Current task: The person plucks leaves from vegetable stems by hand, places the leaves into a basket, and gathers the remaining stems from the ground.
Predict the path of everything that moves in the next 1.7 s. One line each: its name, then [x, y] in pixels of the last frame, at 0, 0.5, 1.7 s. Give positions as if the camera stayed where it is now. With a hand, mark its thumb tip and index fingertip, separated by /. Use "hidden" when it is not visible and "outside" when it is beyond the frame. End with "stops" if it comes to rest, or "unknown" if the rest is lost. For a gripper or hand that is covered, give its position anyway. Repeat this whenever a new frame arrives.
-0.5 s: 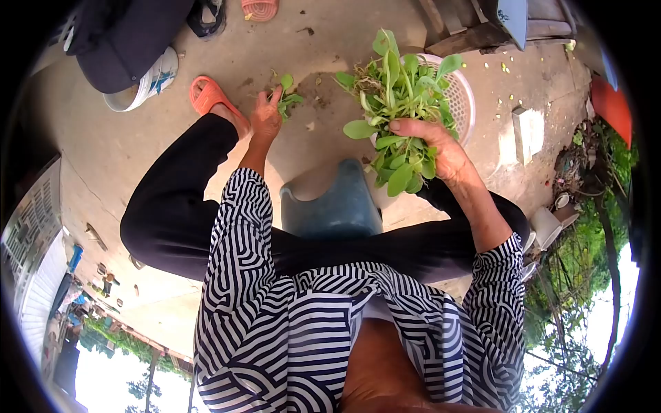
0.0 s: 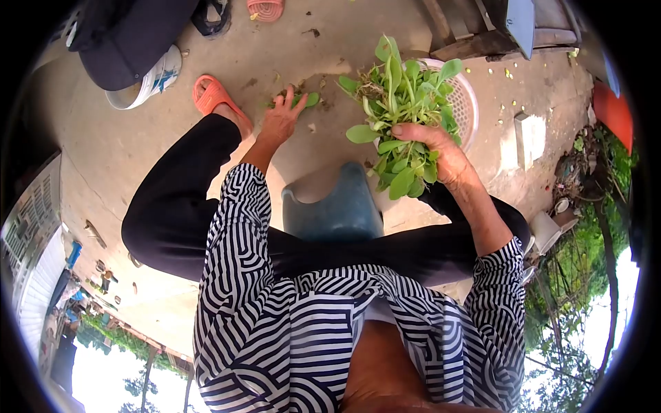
small leafy vegetable stems: [296, 100] [305, 122] [292, 87]
left hand: [290, 116]/[307, 96] [295, 124]/[301, 115] [285, 100]/[281, 98]

